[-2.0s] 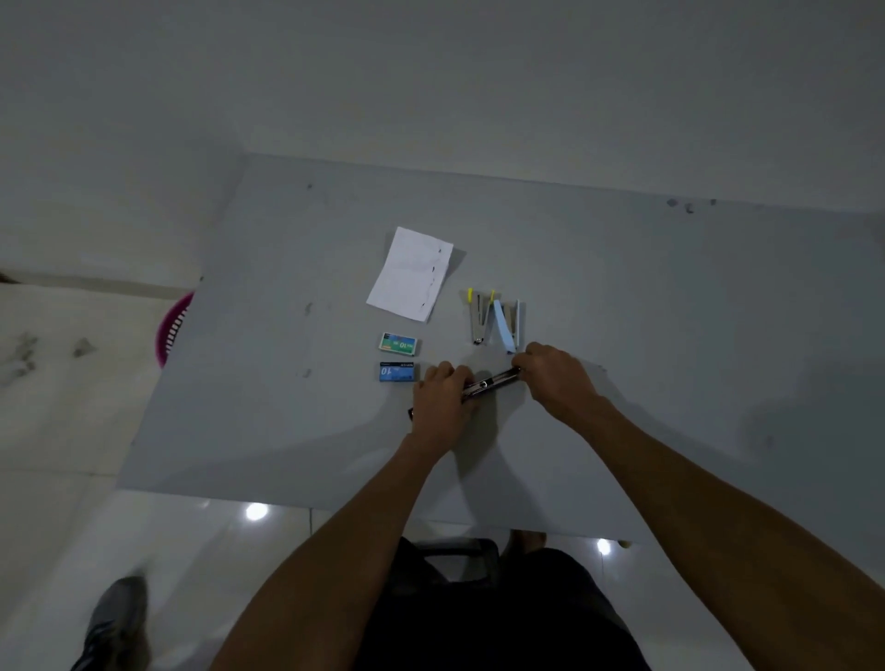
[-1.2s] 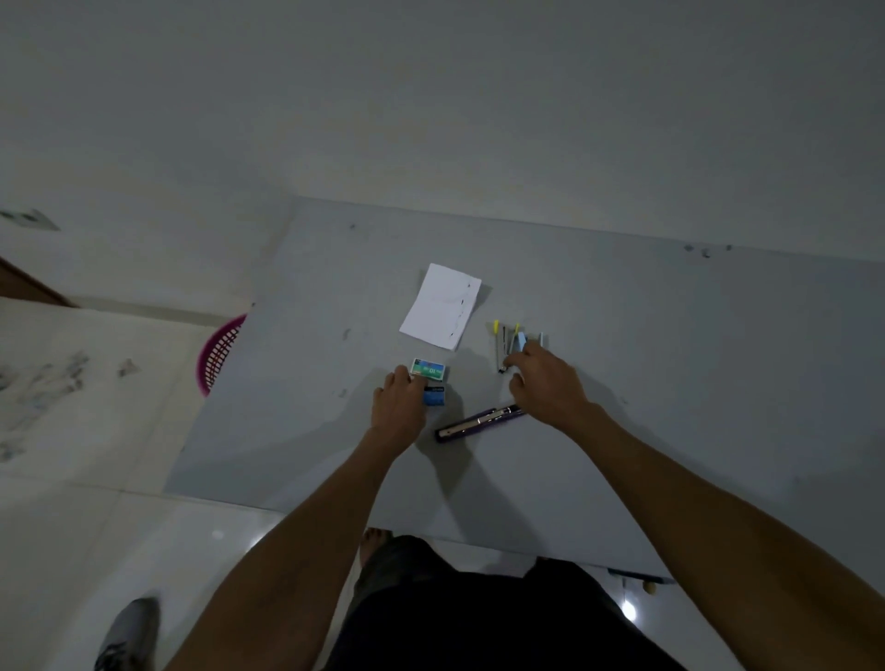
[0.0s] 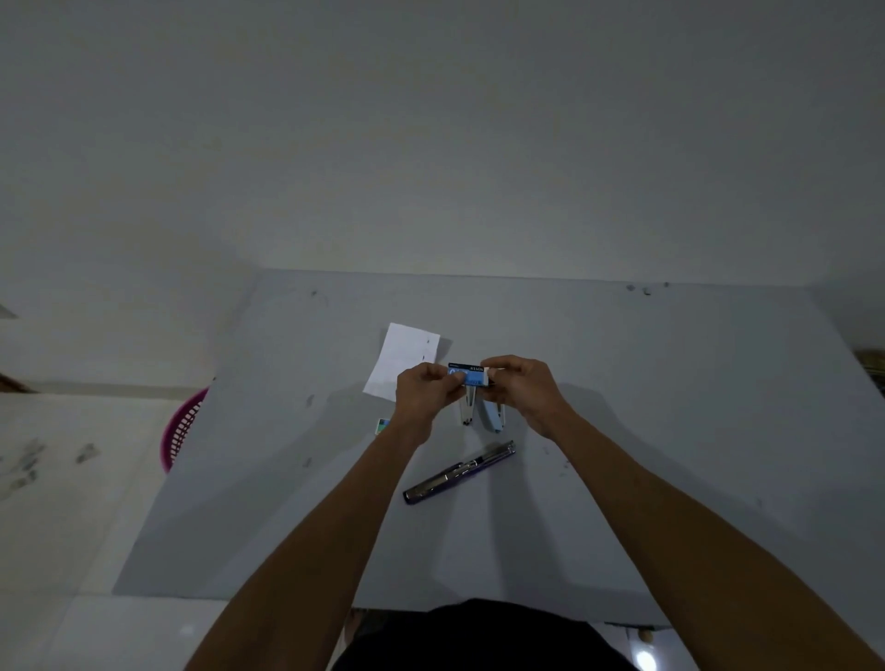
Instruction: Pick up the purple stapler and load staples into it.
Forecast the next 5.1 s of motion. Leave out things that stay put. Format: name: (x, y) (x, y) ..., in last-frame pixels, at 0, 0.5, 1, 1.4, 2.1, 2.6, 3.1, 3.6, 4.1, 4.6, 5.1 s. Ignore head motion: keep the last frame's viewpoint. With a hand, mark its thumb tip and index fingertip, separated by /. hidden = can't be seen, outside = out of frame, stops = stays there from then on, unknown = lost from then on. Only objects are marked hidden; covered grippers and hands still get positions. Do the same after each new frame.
blue staple box: (469, 375) (464, 372) (460, 375) (461, 380) (461, 381) (460, 366) (463, 370) (451, 374) (379, 442) (387, 457) (415, 448)
left hand: (463, 376)/(455, 380) (458, 377)/(456, 381) (457, 378)/(436, 359) (463, 391)/(464, 371) (461, 394)/(465, 384) (461, 378)/(466, 359) (462, 384)/(470, 370) (462, 386)/(462, 378) (398, 454)/(398, 433) (405, 468)/(400, 432) (465, 468)/(462, 456)
right hand: (489, 375)/(482, 370) (495, 371)/(485, 364) (502, 374)/(493, 367) (501, 374)/(486, 376) (489, 378)/(492, 379) (514, 370)/(511, 371) (501, 371)/(498, 371) (472, 371)/(474, 376) (481, 407)/(481, 407) (499, 413)/(502, 417) (523, 424)/(525, 422)

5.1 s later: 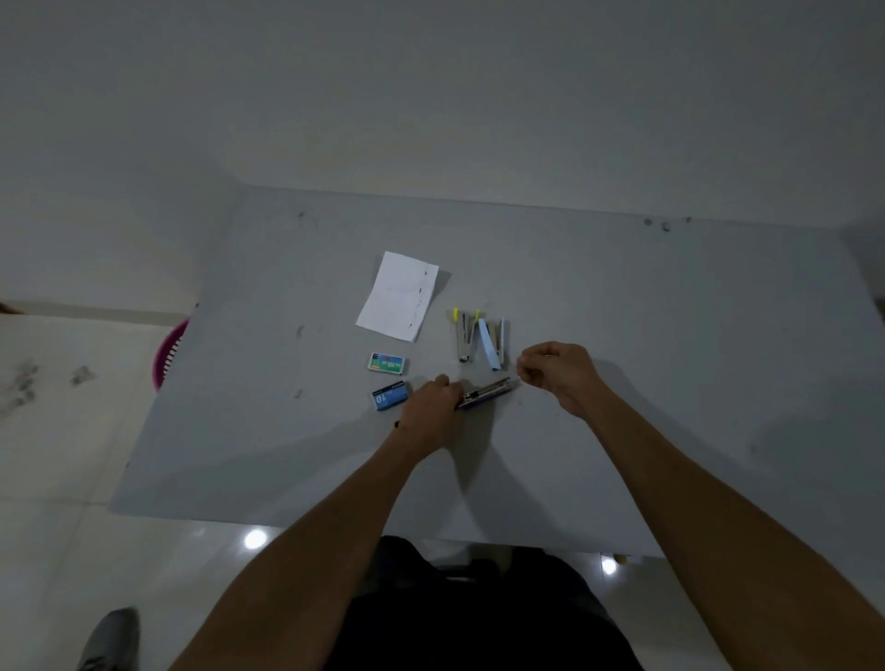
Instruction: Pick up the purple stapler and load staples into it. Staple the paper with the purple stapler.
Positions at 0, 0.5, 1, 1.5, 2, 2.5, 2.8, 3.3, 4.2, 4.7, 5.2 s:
purple stapler: (465, 401) (473, 351) (479, 332) (482, 325) (482, 322) (483, 315) (483, 329) (497, 304) (448, 298) (448, 296) (503, 288)
white paper: (398, 296) (398, 296) (398, 296) (398, 296) (398, 296) (398, 296) (398, 296) (398, 296) (398, 293) (404, 292) (444, 252)
left hand: (460, 405)/(457, 393) (477, 356)/(477, 342) (477, 336)/(480, 324) (479, 330)/(483, 316) (480, 324)/(484, 314) (485, 325)/(483, 304) (463, 330)/(461, 312) (500, 315)/(486, 300) (382, 316)/(351, 305) (382, 297)/(372, 318) (414, 274)/(414, 271)
right hand: (522, 363)/(525, 361) (523, 331)/(523, 326) (526, 323)/(521, 314) (527, 320)/(523, 312) (522, 318)/(511, 312) (521, 304)/(514, 302) (524, 312)/(525, 312) (510, 302)/(491, 305) (431, 288)/(436, 292) (428, 293)/(433, 292) (466, 261)/(465, 266)

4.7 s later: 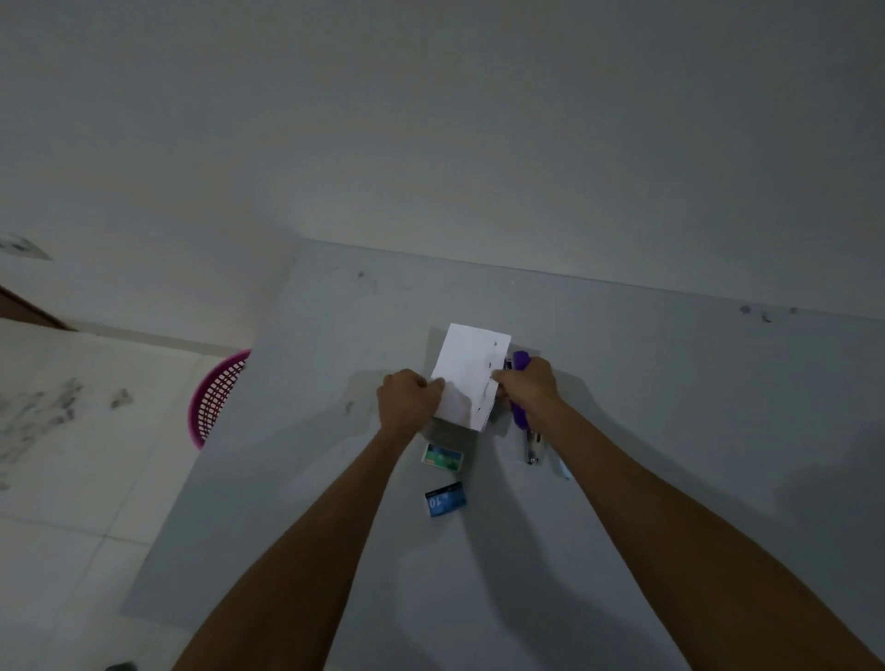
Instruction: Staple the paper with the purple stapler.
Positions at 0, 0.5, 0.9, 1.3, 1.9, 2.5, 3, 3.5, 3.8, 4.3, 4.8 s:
purple stapler: (520, 387) (600, 404) (629, 419) (635, 441) (637, 431) (584, 443) (592, 440) (590, 446) (589, 442) (606, 431) (606, 428)
white paper: (469, 376) (538, 359) (566, 414) (572, 405) (574, 397) (555, 375) (569, 392) (571, 396) (571, 394) (548, 378) (497, 390)
left hand: (443, 379)/(429, 401) (493, 373)/(494, 370) (515, 357)/(526, 382) (539, 378)/(530, 368) (544, 398)/(539, 396) (535, 384)/(525, 376) (542, 398)/(534, 390) (546, 404)/(535, 394) (542, 395)/(533, 387) (518, 389)/(512, 379) (486, 418)/(476, 413)
right hand: (495, 378)/(501, 378) (558, 367)/(553, 368) (591, 396)/(589, 387) (604, 367)/(585, 392) (594, 413)/(590, 387) (574, 402)/(553, 417) (581, 400)/(558, 406) (567, 408)/(562, 411) (567, 404)/(564, 408) (598, 407)/(586, 411) (592, 404)/(617, 421)

